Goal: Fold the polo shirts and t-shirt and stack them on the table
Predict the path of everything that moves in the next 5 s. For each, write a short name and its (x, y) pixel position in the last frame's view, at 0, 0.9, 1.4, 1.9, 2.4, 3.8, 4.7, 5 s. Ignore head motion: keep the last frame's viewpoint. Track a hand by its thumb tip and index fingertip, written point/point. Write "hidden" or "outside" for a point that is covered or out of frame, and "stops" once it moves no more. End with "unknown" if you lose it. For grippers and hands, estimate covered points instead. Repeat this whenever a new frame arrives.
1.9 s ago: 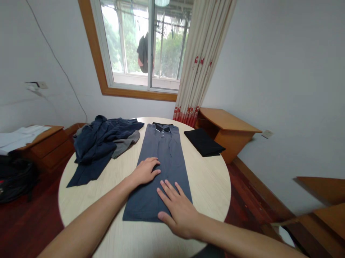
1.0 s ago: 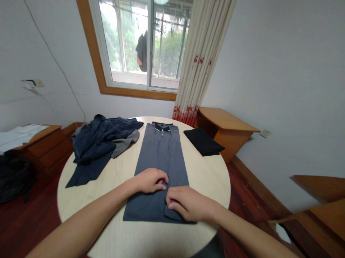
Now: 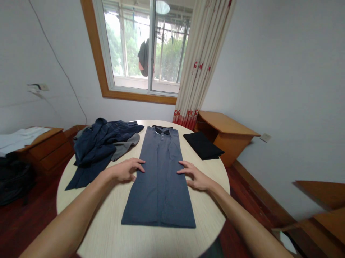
gray-blue polo shirt: (160, 172) (161, 158) (162, 164) (161, 169) (161, 170) (161, 166) stops
left hand: (131, 178)/(144, 172) (146, 146)/(143, 149) (143, 177)/(138, 171) (146, 150)/(142, 145) (148, 146)/(145, 147) (151, 153)/(147, 146) (131, 180)/(144, 171) (135, 179)/(146, 177)
right hand: (183, 182)/(177, 174) (180, 148)/(182, 151) (182, 173)/(186, 169) (177, 150)/(178, 148) (176, 148)/(175, 144) (169, 151)/(171, 145) (189, 177)/(179, 167) (191, 177)/(180, 176)

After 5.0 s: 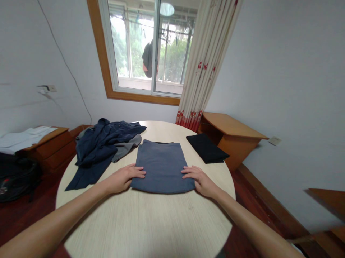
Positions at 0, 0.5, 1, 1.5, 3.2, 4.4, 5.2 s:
gray-blue polo shirt: (162, 167) (161, 162) (160, 166) (160, 167) (163, 185) (208, 146) (207, 144)
left hand: (134, 182)/(146, 181) (143, 150)/(140, 147) (136, 172)/(134, 164) (160, 166)/(159, 159) (146, 155)/(145, 151) (151, 167)/(150, 170) (149, 161)/(148, 165)
right hand: (193, 182)/(182, 181) (178, 153)/(179, 151) (184, 168)/(183, 161) (160, 163)/(160, 155) (154, 161)/(152, 158) (201, 135)/(206, 133) (202, 146)/(204, 145)

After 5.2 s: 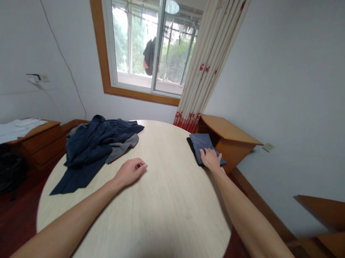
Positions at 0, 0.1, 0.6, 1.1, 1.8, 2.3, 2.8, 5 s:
navy collared short-sleeve shirt: (95, 145) (95, 145) (95, 145) (97, 142) (109, 156) (136, 166) (143, 171) (154, 162)
left hand: (146, 164)/(145, 169) (140, 153)/(138, 160) (116, 147)/(119, 151) (105, 144)/(100, 138) (147, 156)/(148, 156) (174, 193)/(175, 195) (137, 174)/(141, 166) (100, 146)/(97, 147)
right hand: (201, 150)/(203, 149) (194, 149)/(195, 148) (169, 164)/(169, 159) (170, 166)/(170, 160) (169, 165)/(169, 157) (165, 167)/(162, 159) (178, 160)/(176, 155) (212, 161)/(213, 161)

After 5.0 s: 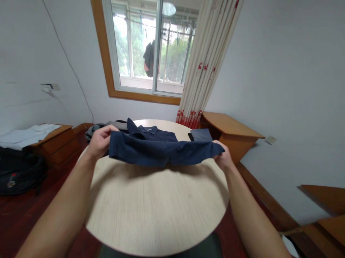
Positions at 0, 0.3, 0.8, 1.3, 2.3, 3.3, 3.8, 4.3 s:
navy collared short-sleeve shirt: (159, 148) (157, 198) (155, 189) (155, 188) (160, 178) (162, 181) (162, 181) (159, 186)
left hand: (118, 136)/(115, 137) (90, 177)/(105, 172) (145, 150)/(143, 145) (98, 132)/(95, 127) (161, 143)/(158, 138) (152, 149)/(150, 143) (152, 168)/(152, 158) (126, 151)/(121, 155)
right hand: (208, 148)/(210, 148) (232, 171)/(222, 163) (170, 156)/(172, 150) (207, 136)/(207, 132) (172, 139)/(175, 137) (173, 148)/(174, 145) (179, 161)/(179, 155) (181, 158)/(183, 157)

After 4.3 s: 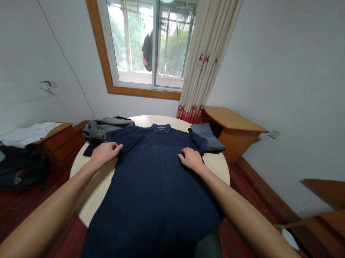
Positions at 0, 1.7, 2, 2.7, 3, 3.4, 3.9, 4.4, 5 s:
navy collared short-sleeve shirt: (158, 183) hidden (157, 179) (158, 180) (160, 178) (161, 178) (163, 178) (162, 178) (162, 174)
right hand: (179, 154)/(182, 154) (173, 150)/(173, 149) (173, 151)/(172, 149) (174, 149)/(173, 148) (200, 141)/(204, 138) (197, 137)/(201, 134) (196, 137)/(195, 138) (174, 151)/(176, 145) (175, 138)/(181, 135)

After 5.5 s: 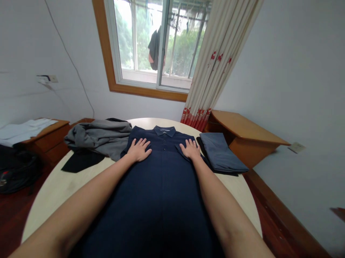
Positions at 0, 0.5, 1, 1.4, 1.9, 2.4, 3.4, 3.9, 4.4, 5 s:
navy collared short-sleeve shirt: (161, 186) (161, 182) (160, 200) (160, 199) (161, 201) (165, 219) (176, 189) (174, 187) (174, 188) (168, 186)
left hand: (152, 149)/(150, 142) (151, 145)/(152, 139) (147, 189)/(148, 173) (130, 206)/(132, 184) (110, 201)/(106, 181) (112, 236)/(122, 201) (139, 137)/(140, 127) (147, 129)/(147, 128) (157, 141)/(155, 135) (156, 137)/(154, 132)
right hand: (181, 144)/(187, 140) (181, 138)/(184, 136) (181, 177)/(183, 167) (197, 190)/(199, 178) (200, 195)/(203, 182) unknown

